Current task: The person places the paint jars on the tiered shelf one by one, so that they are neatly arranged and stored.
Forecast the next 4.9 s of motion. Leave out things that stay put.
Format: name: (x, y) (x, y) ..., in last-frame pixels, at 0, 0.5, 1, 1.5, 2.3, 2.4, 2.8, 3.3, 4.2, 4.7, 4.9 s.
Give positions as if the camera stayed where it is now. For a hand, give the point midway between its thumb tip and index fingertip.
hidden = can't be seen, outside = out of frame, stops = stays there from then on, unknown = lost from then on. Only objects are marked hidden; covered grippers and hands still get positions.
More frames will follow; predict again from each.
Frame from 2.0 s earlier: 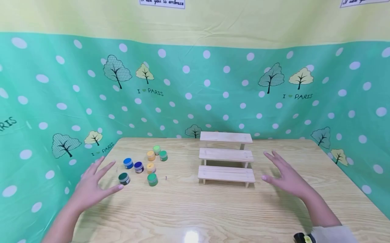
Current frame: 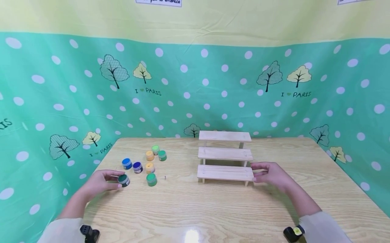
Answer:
dark green paint jar: (124, 180) (127, 179) (132, 174) (141, 170) (157, 166) (159, 165) (168, 165) (181, 162) (202, 154) (213, 148) (217, 145)
left hand: (119, 182) (124, 179) (128, 173) (136, 170) (153, 165) (155, 165) (165, 164) (179, 161) (201, 153) (211, 148) (215, 145)

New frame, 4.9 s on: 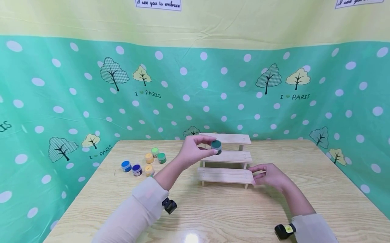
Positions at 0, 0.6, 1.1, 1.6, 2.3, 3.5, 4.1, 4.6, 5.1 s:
dark green paint jar: (216, 147) (226, 144) (233, 139) (235, 135) stops
left hand: (215, 147) (226, 143) (233, 137) (234, 133) (234, 133) (235, 133) (231, 136) (226, 138) (219, 146)

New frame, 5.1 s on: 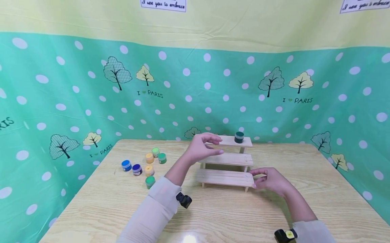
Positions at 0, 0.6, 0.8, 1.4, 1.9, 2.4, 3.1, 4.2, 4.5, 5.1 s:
green paint jar: (151, 182) (151, 182) (151, 182) (151, 182) (151, 182) (151, 182) (151, 182) (151, 183) (153, 182) (159, 175)
left hand: (221, 147) (213, 156) (207, 159) (193, 164) (180, 166) (165, 167) (151, 177) (149, 183) (151, 182) (156, 176)

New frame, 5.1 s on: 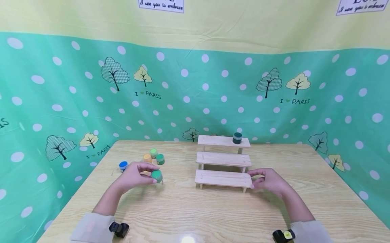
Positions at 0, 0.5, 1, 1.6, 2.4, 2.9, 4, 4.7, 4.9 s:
green paint jar: (157, 176) (163, 172) (173, 166) (186, 161) (199, 154) (206, 149) (220, 138) stops
left hand: (154, 177) (160, 172) (170, 167) (183, 161) (197, 154) (204, 149) (219, 138) (221, 136) (222, 136)

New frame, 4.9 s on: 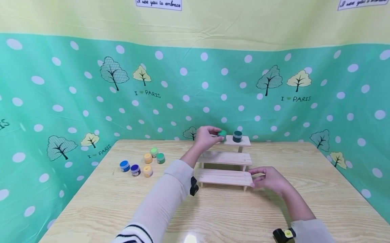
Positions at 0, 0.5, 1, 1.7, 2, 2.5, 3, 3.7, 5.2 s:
left hand: (222, 135) (220, 135) (215, 134) (210, 140) (207, 144) (199, 150) (190, 155) (171, 165) (133, 165)

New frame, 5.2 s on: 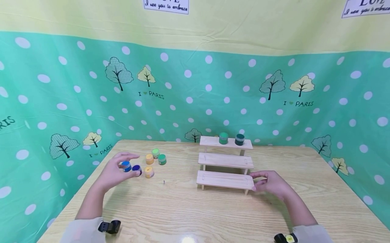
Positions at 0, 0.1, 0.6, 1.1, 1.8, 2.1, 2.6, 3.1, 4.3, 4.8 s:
bright blue paint jar: (126, 166) (126, 166) (126, 166) (126, 166) (126, 166) (126, 166) (126, 163) (131, 161) (150, 159) (161, 161)
left hand: (135, 165) (133, 165) (125, 163) (122, 164) (124, 167) (124, 166) (124, 163) (128, 159) (148, 159) (158, 162)

